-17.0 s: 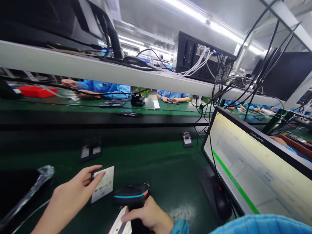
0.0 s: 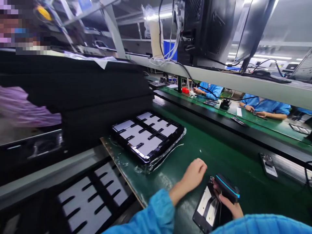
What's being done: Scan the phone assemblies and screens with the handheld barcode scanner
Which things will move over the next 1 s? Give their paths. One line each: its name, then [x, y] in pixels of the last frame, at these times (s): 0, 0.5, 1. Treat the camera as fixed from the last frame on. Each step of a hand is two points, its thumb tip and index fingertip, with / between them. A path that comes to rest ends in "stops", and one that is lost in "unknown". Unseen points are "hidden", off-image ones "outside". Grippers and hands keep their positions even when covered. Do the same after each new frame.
black handheld barcode scanner: hidden [228, 197] [224, 191]
flat silver phone battery: hidden [147, 119] [197, 154]
left hand: [204, 166]/[206, 171] [157, 116]/[150, 117] [197, 144]/[196, 138]

